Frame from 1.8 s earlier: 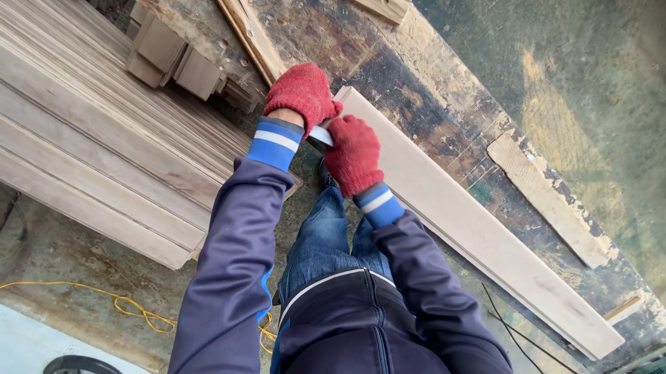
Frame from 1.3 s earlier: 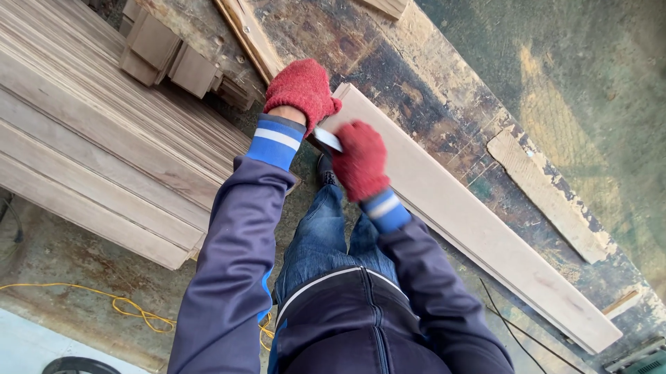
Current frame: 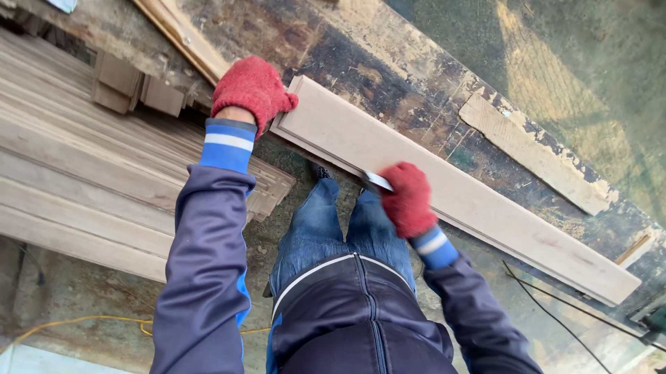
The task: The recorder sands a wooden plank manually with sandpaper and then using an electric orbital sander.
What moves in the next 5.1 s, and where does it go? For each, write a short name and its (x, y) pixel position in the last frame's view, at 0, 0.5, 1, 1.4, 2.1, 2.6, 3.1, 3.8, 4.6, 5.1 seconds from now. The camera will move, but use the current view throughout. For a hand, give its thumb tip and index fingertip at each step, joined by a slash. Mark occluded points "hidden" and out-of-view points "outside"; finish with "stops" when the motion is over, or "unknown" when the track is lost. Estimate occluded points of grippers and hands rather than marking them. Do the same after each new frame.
folded blue-white sandpaper: (379, 182) (396, 182) (346, 156) (357, 160) (492, 217) (497, 226) (455, 215) (509, 236) (529, 247) (551, 252)
left hand: (293, 99)/(269, 90) (299, 102)/(274, 96) (305, 99)/(279, 95) (296, 99)/(272, 99) (447, 120)/(446, 90) (444, 120)/(443, 92) (435, 130)/(438, 106) (516, 175)/(532, 152) stops
right hand: (374, 182)/(376, 179) (395, 184)/(401, 182) (352, 163)/(361, 157) (373, 163)/(375, 157) (494, 225)/(496, 218) (491, 233)/(498, 223) (465, 216)/(469, 211) (514, 240)/(517, 232) (538, 246)/(542, 244) (555, 251)/(562, 253)

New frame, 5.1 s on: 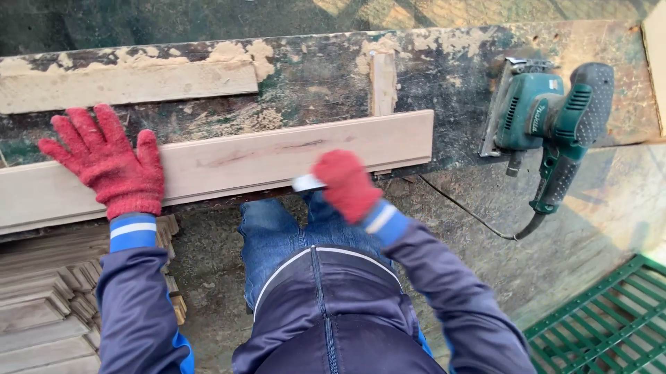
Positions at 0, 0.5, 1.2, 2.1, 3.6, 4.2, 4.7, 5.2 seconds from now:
folded blue-white sandpaper: (308, 183) (377, 170) (340, 175) (416, 170) (232, 181) (383, 168) (347, 218) (332, 166)
left hand: (151, 128)/(105, 103) (139, 127)/(93, 101) (136, 127)/(85, 99) (139, 129)/(90, 103) (176, 117)/(130, 86) (205, 148)/(181, 128) (337, 200)/(334, 203) (44, 160)/outside
right hand: (324, 177)/(326, 177) (385, 164)/(387, 164) (341, 172)/(345, 169) (407, 167)/(418, 173) (254, 168)/(250, 171) (386, 163)/(384, 168) (352, 243)/(359, 214) (316, 175)/(327, 157)

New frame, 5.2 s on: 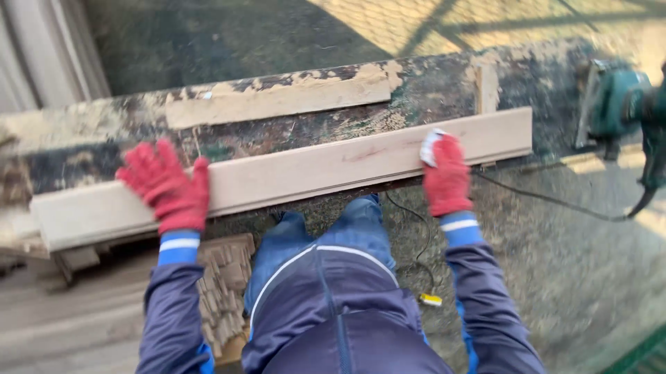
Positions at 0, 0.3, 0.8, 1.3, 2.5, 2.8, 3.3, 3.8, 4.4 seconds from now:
folded blue-white sandpaper: (434, 148) (230, 189) (284, 166) (327, 161) (224, 180) (452, 131) (473, 132) (470, 103) (499, 93)
left hand: (208, 156)/(167, 135) (199, 165)/(162, 137) (193, 162)/(157, 136) (187, 163)/(149, 137) (178, 158)/(142, 135) (176, 155)/(140, 129) (276, 150)/(241, 118) stops
right hand: (419, 158)/(429, 140) (240, 207)/(237, 179) (298, 173)/(308, 153) (323, 166)/(320, 157) (228, 179)/(231, 156) (431, 137)/(439, 130) (453, 147)/(458, 138) (470, 118)/(467, 107) (479, 106)/(495, 94)

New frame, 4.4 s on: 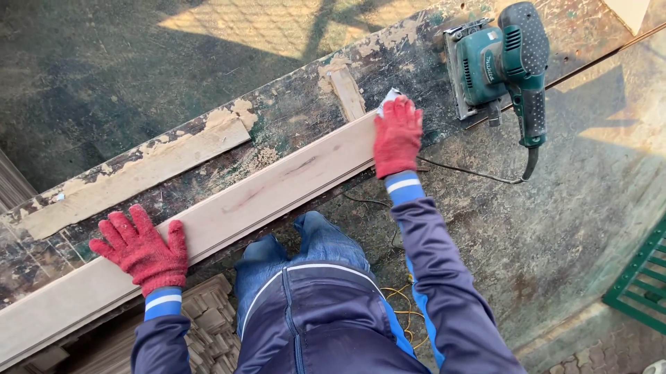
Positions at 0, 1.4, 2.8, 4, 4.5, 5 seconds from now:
folded blue-white sandpaper: (390, 103) (385, 122) (414, 132) (288, 182) (237, 212) (325, 189)
left hand: (179, 224)/(133, 205) (183, 222)/(139, 205) (184, 226)/(144, 209) (181, 214)/(143, 197) (185, 213)/(141, 205) (95, 314)/(76, 319)
right hand: (376, 120)/(388, 104) (378, 125)/(391, 115) (396, 144)/(408, 129) (291, 194)/(279, 177) (246, 232)/(234, 209) (339, 213)/(315, 194)

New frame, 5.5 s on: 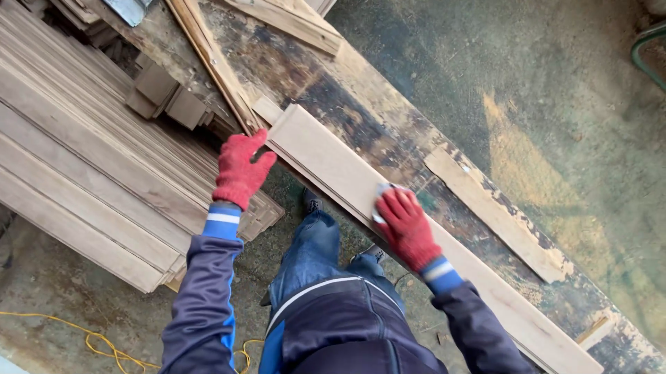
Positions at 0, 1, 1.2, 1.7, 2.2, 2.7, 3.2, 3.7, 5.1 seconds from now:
long pale grooved wooden plank: (421, 239) (421, 239) (421, 239) (421, 239) (421, 239) (421, 239) (421, 239) (421, 239) (413, 212)
folded blue-white sandpaper: (386, 199) (283, 136) (270, 137) (266, 120) (414, 219) (503, 258) (441, 239) (505, 292) hidden
left hand: (277, 147)/(257, 130) (265, 145)/(254, 134) (266, 146)/(254, 133) (263, 141)/(259, 136) (267, 148)/(258, 140) (256, 158)/(252, 147) (238, 162)/(234, 166) (393, 243)/(390, 250) (410, 216)/(395, 212)
right hand: (371, 221)/(374, 201) (270, 156)/(274, 138) (261, 159)/(257, 137) (258, 154)/(256, 130) (389, 235)/(398, 219) (486, 259)/(496, 251) (430, 254)/(439, 239) (491, 299)/(503, 286) unknown

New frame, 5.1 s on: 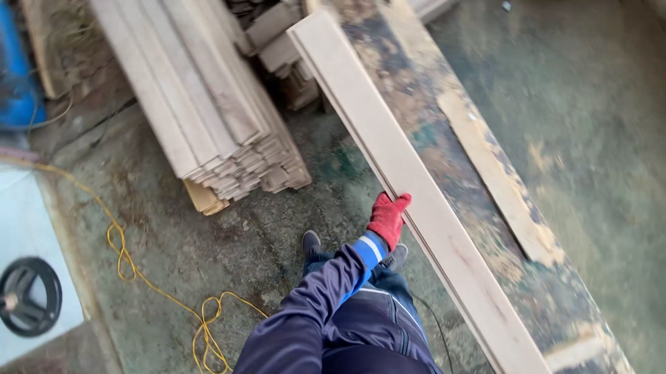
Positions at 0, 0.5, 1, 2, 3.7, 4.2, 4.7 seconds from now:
long pale grooved wooden plank: (411, 192) (285, 179) (212, 126) (184, 51) (199, 5) (199, 5) hidden
left hand: (408, 192)/(396, 192) (265, 164)/(265, 169) (221, 139)/(225, 142) (234, 123)/(233, 127) unknown

